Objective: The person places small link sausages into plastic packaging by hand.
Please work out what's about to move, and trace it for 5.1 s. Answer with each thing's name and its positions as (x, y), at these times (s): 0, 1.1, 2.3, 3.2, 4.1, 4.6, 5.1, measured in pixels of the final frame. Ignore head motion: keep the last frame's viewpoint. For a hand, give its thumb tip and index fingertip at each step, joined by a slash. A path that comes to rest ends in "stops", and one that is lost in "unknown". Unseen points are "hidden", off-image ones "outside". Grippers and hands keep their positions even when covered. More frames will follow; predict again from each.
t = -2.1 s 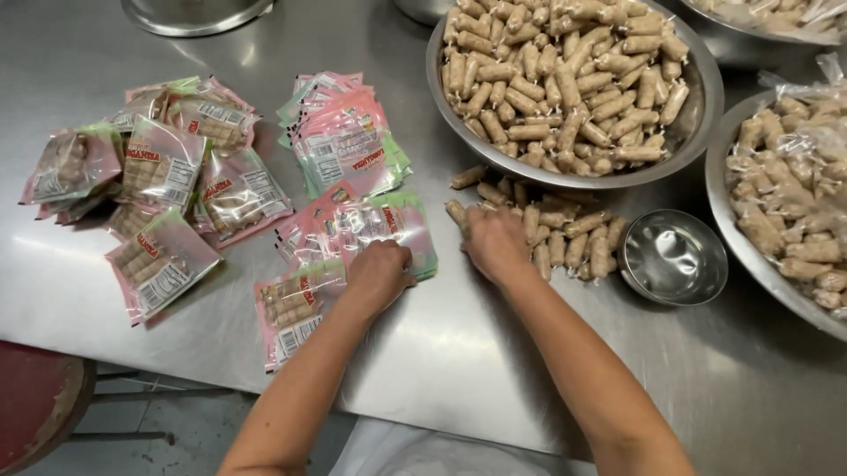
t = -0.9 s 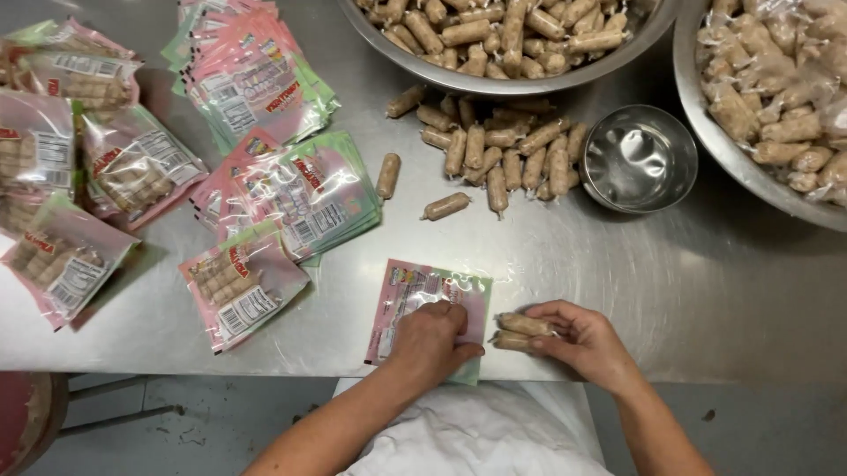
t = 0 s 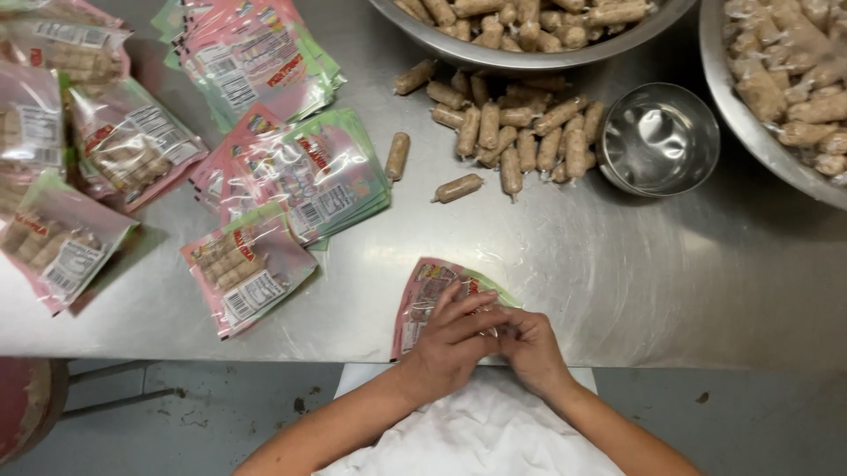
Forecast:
pink and green plastic pouch: (447, 309) (433, 321) (430, 324) (431, 323) (426, 328) (265, 289) (231, 261)
pair of small link sausages: hidden (455, 191) (451, 292) hidden hidden hidden hidden
small link sausage: hidden hidden (507, 175) (507, 177) (396, 303) hidden hidden
left hand: (490, 340)/(505, 344) (398, 270)/(398, 278) (402, 281)/(400, 281) (408, 298)/(399, 296) (399, 281)/(397, 284) (194, 264)/(206, 267) (337, 211)/(334, 206)
right hand: (492, 342)/(473, 321) (454, 204)/(447, 201) (462, 311)/(454, 279) (506, 197)/(515, 169) (447, 277)/(443, 241) (509, 263)/(497, 260) (511, 179)/(509, 178)

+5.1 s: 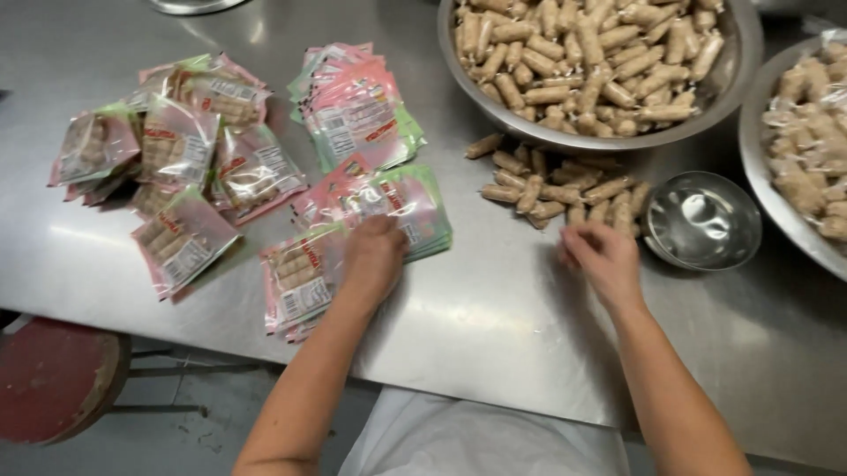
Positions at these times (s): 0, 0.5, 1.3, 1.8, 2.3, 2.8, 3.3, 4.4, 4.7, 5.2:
pink and green plastic pouch: (397, 212) (402, 205) (493, 311) (493, 308) (510, 331) (495, 348) (487, 354) (476, 346) stops
pair of small link sausages: hidden (534, 197) (584, 329) (577, 364) (537, 355) (487, 344) (479, 355) hidden hidden hidden
pair of small link sausages: hidden hidden (510, 198) (510, 198) (510, 198) (510, 198) (510, 198) (494, 192) (498, 197) (503, 338)
left hand: (404, 247)/(402, 241) (426, 250)/(421, 232) (503, 391)/(486, 368) (518, 352)/(509, 346) (541, 363)/(542, 368) (499, 290)/(491, 293) (493, 301)/(484, 305) (443, 304)/(438, 311) (443, 306)/(441, 308) (459, 308)/(457, 310)
right hand: (564, 235)/(562, 235) (544, 203)/(537, 188) (589, 347)/(591, 323) (589, 376)/(590, 354) (538, 361)/(522, 333) (504, 364)/(509, 352) (493, 388)/(494, 377) (498, 183)/(497, 180) (484, 193)/(486, 196) (511, 336)/(496, 320)

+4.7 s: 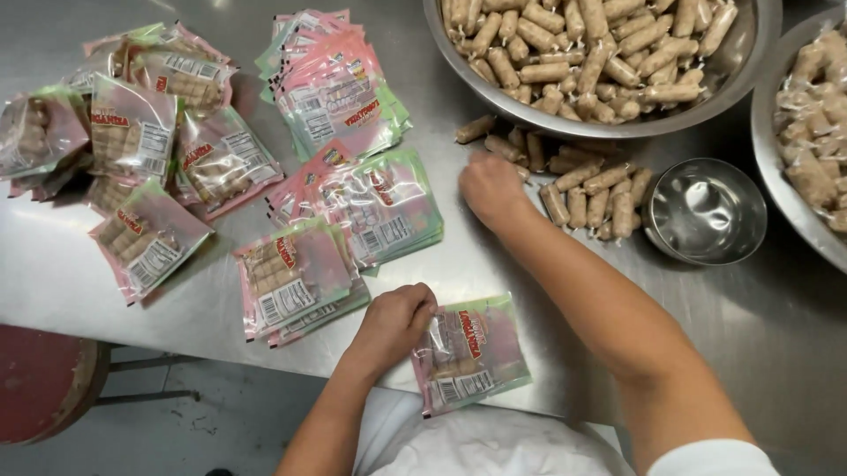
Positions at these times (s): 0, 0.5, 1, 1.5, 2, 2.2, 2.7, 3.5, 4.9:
pink and green plastic pouch: (322, 313) (322, 313) (322, 313) (322, 313) (322, 313) (322, 313) (322, 313) (322, 313) (45, 66)
pink and green plastic pouch: (291, 278) (291, 278) (291, 278) (291, 278) (291, 278) (291, 278) (291, 278) (291, 278) (43, 56)
pink and green plastic pouch: (470, 353) (465, 354) (471, 356) (468, 354) (469, 359) (467, 358) (463, 362) (288, 264) (39, 42)
pair of small link sausages: (490, 182) (495, 337) (453, 342) hidden hidden hidden hidden hidden hidden
small link sausage: (508, 171) (508, 171) (508, 171) (497, 175) (496, 329) (455, 329) hidden hidden hidden
left hand: (432, 308)/(431, 309) (449, 310)/(447, 310) (446, 311)/(443, 317) (433, 317)/(431, 324) (438, 311)/(440, 313) (436, 311)/(434, 313) (459, 318)/(455, 312) (279, 247)/(248, 218) (75, 89)/(69, 60)
right hand: (474, 179)/(477, 183) (504, 337)/(489, 319) (509, 305)/(490, 284) (503, 186)/(506, 176) (505, 335)/(504, 316) (494, 311)/(496, 306) (483, 324)/(477, 287) (552, 313)/(542, 308) unknown

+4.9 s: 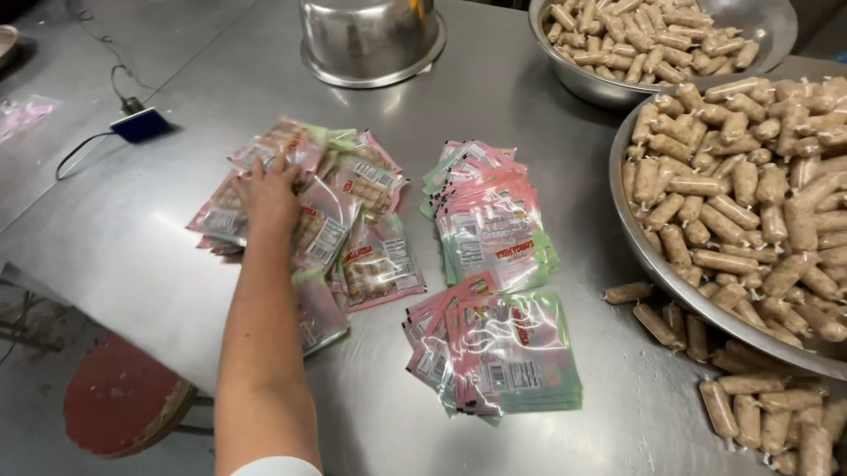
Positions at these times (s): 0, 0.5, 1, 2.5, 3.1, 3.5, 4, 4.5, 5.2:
pink and green plastic pouch: (274, 165) (294, 153) hidden hidden hidden hidden hidden hidden hidden
pink and green plastic pouch: (277, 159) (297, 146) hidden hidden hidden hidden hidden hidden hidden
pink and green plastic pouch: (519, 352) (519, 352) (519, 345) outside outside outside outside outside outside
pair of small link sausages: (732, 414) (732, 414) (732, 414) outside outside outside outside hidden hidden
pair of small link sausages: hidden hidden hidden hidden hidden hidden hidden (798, 433) outside
left hand: (289, 188)/(294, 165) (329, 179)/(314, 162) (521, 411)/(520, 396) outside outside outside outside outside outside

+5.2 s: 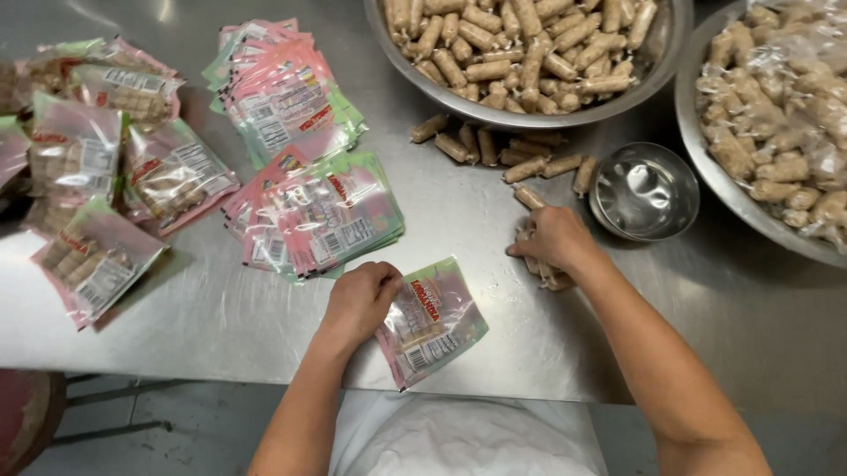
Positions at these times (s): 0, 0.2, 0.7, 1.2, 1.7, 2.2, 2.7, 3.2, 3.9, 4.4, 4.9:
pink and green plastic pouch: (430, 321) (430, 320) (431, 322) (422, 325) (410, 328) (400, 335) (393, 338) (364, 350) (352, 308) stops
pink and green plastic pouch: (339, 212) (339, 212) (339, 212) (339, 212) (339, 212) (339, 212) (339, 212) (339, 212) (341, 198) (442, 255) (468, 282)
pair of small link sausages: (537, 262) (490, 280) (428, 304) hidden hidden hidden hidden hidden hidden hidden hidden
small link sausage: hidden hidden (564, 277) (564, 275) (417, 289) (386, 298) hidden hidden hidden hidden hidden
small link sausage: (559, 279) (566, 250) (566, 250) (566, 250) (566, 250) (566, 250) (566, 250) (566, 250) (544, 220) (541, 254) (565, 343)
small link sausage: (529, 198) (529, 198) (529, 198) (529, 198) (529, 198) (529, 198) (529, 198) (529, 198) (530, 196) (551, 242) (571, 325)
left hand: (397, 283)/(397, 284) (394, 282)/(394, 285) (401, 284)/(398, 288) (383, 296)/(378, 303) (368, 296)/(370, 301) (363, 296)/(365, 300) (359, 296)/(361, 301) (314, 330)/(324, 336) (364, 243)/(361, 228) (450, 299)/(449, 295) (508, 330)/(495, 316)
right hand: (510, 256)/(530, 237) (490, 279)/(488, 256) (465, 265)/(457, 251) (577, 288)/(570, 266) (438, 291)/(437, 281) (404, 283)/(401, 272) (383, 319)/(361, 263) (405, 353)/(385, 303) (545, 226)/(538, 211) (542, 257)/(548, 214) (581, 340)/(576, 316)

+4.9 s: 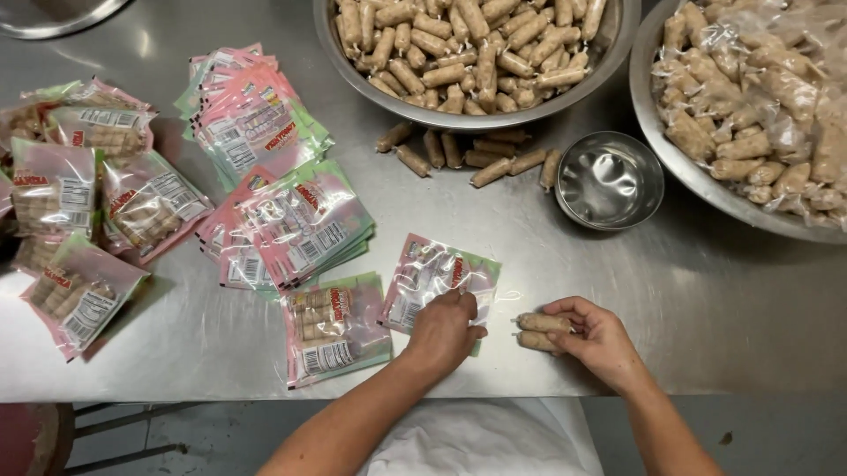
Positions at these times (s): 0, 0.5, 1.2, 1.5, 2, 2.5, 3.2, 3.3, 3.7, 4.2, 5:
pink and green plastic pouch: (441, 287) (447, 293) (452, 318) (448, 323) (447, 322) (447, 319) (439, 323) (440, 325) (444, 328) (440, 334) (430, 341)
small link sausage: (540, 341) (489, 327) (445, 332) hidden hidden hidden hidden hidden hidden hidden hidden
small link sausage: (544, 323) (493, 311) (448, 318) hidden hidden hidden hidden hidden hidden hidden hidden
pair of small link sausages: (510, 167) (510, 167) (510, 167) (510, 167) (522, 166) (535, 305) (428, 314) hidden hidden hidden hidden
small link sausage: hidden hidden hidden hidden hidden (462, 164) (462, 164) (462, 164) (471, 171) (472, 300) hidden
left hand: (481, 332)/(467, 320) (483, 327)/(482, 331) (444, 271)/(439, 272) (420, 281)/(414, 287) (411, 284)/(412, 288) (417, 279)/(416, 282) (427, 290)/(420, 293) (425, 292)/(416, 294) (425, 314)/(418, 307) (421, 309)/(410, 304) (418, 294)/(415, 295)
right hand: (552, 337)/(546, 314) (496, 327)/(496, 299) (464, 344)/(458, 335) (502, 219)/(494, 212) (523, 169)/(519, 169) (533, 320)/(537, 288) (473, 262)/(460, 246) (461, 257)/(448, 245) (469, 181)/(481, 172) (490, 308)/(485, 290) (450, 307)/(432, 270)

